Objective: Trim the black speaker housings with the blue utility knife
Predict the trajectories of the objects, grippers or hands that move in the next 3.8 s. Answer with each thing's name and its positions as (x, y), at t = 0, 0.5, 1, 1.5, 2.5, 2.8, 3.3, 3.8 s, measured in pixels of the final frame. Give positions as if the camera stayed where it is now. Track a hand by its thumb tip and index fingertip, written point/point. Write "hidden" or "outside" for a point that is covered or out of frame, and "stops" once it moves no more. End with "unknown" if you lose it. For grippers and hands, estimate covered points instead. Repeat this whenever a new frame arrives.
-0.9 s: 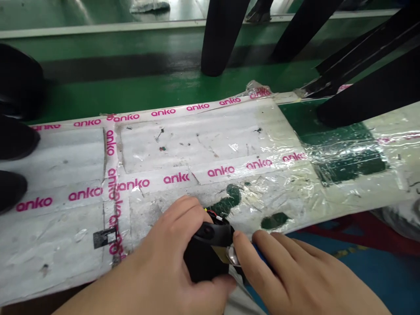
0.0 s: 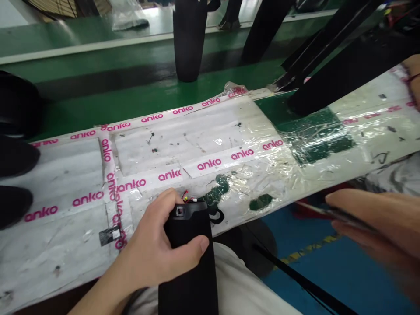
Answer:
blue utility knife: (236, 232) (240, 231) (240, 239) (252, 243) (269, 250) (256, 250) (271, 239) (247, 247)
black speaker housing: (188, 261) (195, 259) (205, 253) (197, 263) (231, 260) (218, 262) (223, 251) (201, 256)
left hand: (198, 228)/(181, 222) (191, 260)/(198, 219) (234, 256)/(202, 212) (224, 252)/(196, 214) (258, 249)/(221, 204) (231, 262)/(209, 201) (249, 249)/(206, 190) (205, 237)/(198, 213)

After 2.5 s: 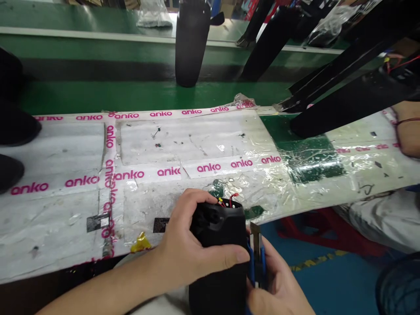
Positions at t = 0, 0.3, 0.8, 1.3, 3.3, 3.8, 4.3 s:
blue utility knife: (257, 258) (245, 256) (260, 248) (236, 252) hidden hidden (218, 251)
black speaker housing: (220, 261) (208, 260) (213, 251) (193, 252) hidden hidden hidden
black speaker housing: (192, 42) (192, 42) (192, 42) (192, 42) (156, 22) (145, 191) (177, 250)
left hand: (248, 254)/(218, 205) (221, 262)/(208, 200) (239, 253)/(205, 189) (198, 235)/(196, 209) (160, 28)/(151, 11) (162, 153)/(131, 91) (191, 255)/(184, 205)
right hand: (247, 276)/(230, 228) (236, 267)/(226, 230) (239, 256)/(239, 228) (210, 260)/(214, 229) unknown

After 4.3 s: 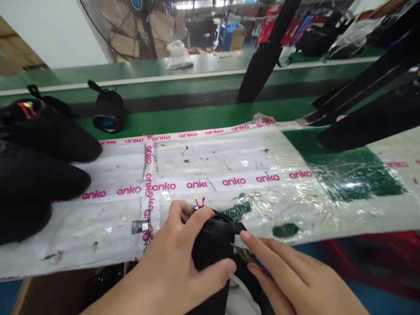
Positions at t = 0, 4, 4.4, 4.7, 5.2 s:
blue utility knife: (255, 261) hidden (265, 255) (283, 253) (264, 253)
black speaker housing: (211, 258) (219, 252) (229, 261) (229, 260) (234, 253)
left hand: (227, 263)/(215, 215) (225, 256)/(211, 203) (234, 250)/(226, 206) (240, 249)/(239, 214) (240, 251)/(247, 212)

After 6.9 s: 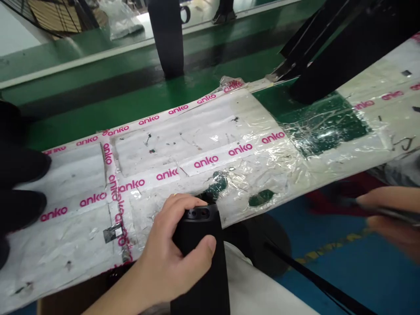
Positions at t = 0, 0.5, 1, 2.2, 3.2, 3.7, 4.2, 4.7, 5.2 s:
blue utility knife: hidden (232, 234) (231, 233) (279, 221) (242, 233) (255, 232) (269, 222) (256, 241) (234, 230)
black speaker housing: (200, 260) (206, 252) (208, 249) (209, 258) (216, 248) (229, 251) (204, 247) (212, 248) (190, 249)
left hand: (208, 230)/(212, 207) (211, 240)/(218, 208) (212, 237)/(221, 207) (214, 246)/(220, 205) (224, 260)/(228, 208) (237, 250)/(244, 213) (217, 232)/(207, 186) (220, 241)/(204, 193) (198, 235)/(188, 204)

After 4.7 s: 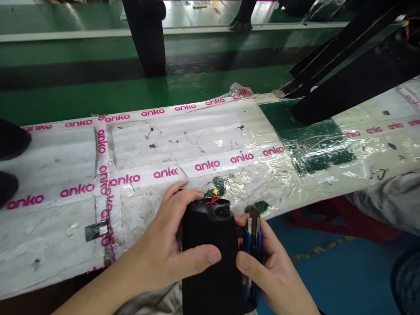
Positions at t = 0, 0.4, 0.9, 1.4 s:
blue utility knife: (253, 254) (234, 241) (216, 240) (227, 232)
black speaker housing: (210, 258) (188, 259) (193, 244) (194, 238)
left hand: (219, 251)/(204, 198) (196, 243)/(189, 209) (201, 241)/(193, 207) (203, 243)/(194, 205)
right hand: (237, 246)/(235, 219) (225, 240)/(211, 224) (230, 242)/(209, 220) (235, 237)/(216, 222)

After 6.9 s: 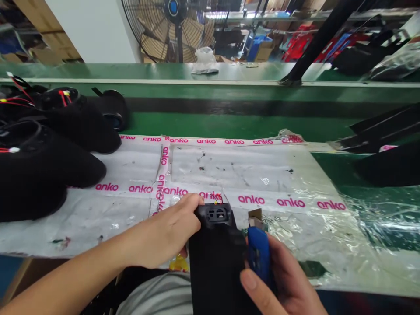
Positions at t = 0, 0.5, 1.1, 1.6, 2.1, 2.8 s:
blue utility knife: hidden hidden (309, 260) (296, 271) (295, 290) (272, 283)
black speaker housing: (217, 258) (223, 257) (257, 265) (246, 266) (223, 279) (232, 270)
left hand: (198, 221)/(209, 218) (215, 216)/(211, 218) (247, 250)/(230, 201) (262, 254)/(231, 220) (231, 285)/(214, 251) (231, 281)/(231, 258)

